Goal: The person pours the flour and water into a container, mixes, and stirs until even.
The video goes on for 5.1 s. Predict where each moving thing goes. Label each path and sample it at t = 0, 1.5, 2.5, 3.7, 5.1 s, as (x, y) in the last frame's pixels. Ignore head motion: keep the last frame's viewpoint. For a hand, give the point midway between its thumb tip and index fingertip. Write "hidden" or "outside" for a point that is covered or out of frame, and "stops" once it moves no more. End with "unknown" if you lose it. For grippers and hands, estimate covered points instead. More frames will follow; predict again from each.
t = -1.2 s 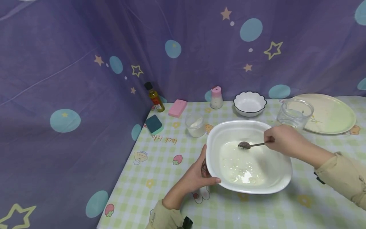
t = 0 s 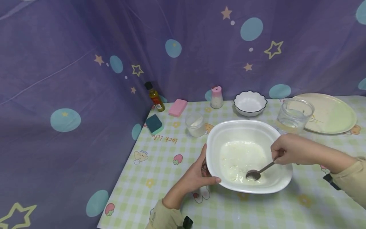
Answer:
metal spoon: (264, 169) (257, 145) (272, 165) (243, 149) (267, 159)
right hand: (272, 162) (266, 145) (282, 159) (253, 150) (277, 155)

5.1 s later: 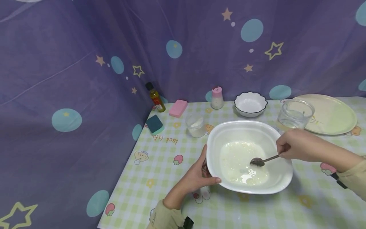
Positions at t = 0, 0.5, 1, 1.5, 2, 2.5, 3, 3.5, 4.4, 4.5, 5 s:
metal spoon: (268, 160) (261, 173) (243, 170) (237, 161) (242, 150) (258, 144) (267, 150) (262, 166) (241, 153) (242, 150) (262, 144)
right hand: (277, 156) (271, 166) (254, 165) (247, 159) (251, 150) (267, 144) (274, 148) (270, 161) (250, 154) (251, 151) (272, 144)

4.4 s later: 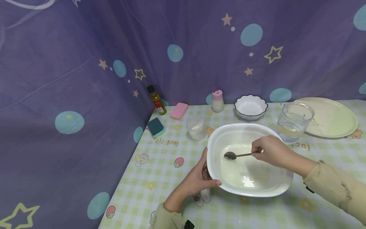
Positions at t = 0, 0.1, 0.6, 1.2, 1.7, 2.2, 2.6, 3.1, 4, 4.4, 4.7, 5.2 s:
metal spoon: (241, 155) (243, 152) (262, 146) (268, 158) (254, 168) (238, 168) (237, 159) (250, 147) (272, 161) (265, 174) (252, 175) (238, 169)
right hand: (250, 156) (251, 154) (272, 147) (278, 155) (265, 165) (249, 165) (247, 158) (260, 148) (282, 157) (275, 166) (262, 169) (249, 166)

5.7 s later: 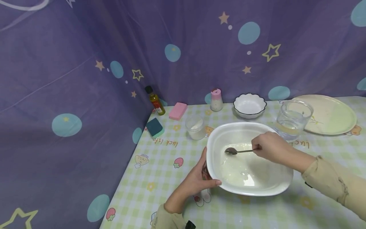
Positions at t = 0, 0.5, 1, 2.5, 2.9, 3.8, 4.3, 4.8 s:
metal spoon: (241, 151) (258, 146) (268, 157) (242, 147) (257, 143) (267, 160) (246, 156) (252, 146)
right hand: (253, 152) (269, 145) (277, 153) (251, 148) (264, 144) (275, 156) (256, 155) (259, 148)

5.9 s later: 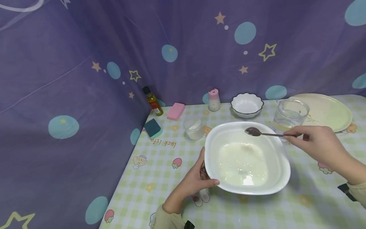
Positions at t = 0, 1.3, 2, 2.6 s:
metal spoon: (270, 134) (315, 151) (311, 159) (306, 165)
right hand: (281, 138) (326, 155) (318, 171) (312, 181)

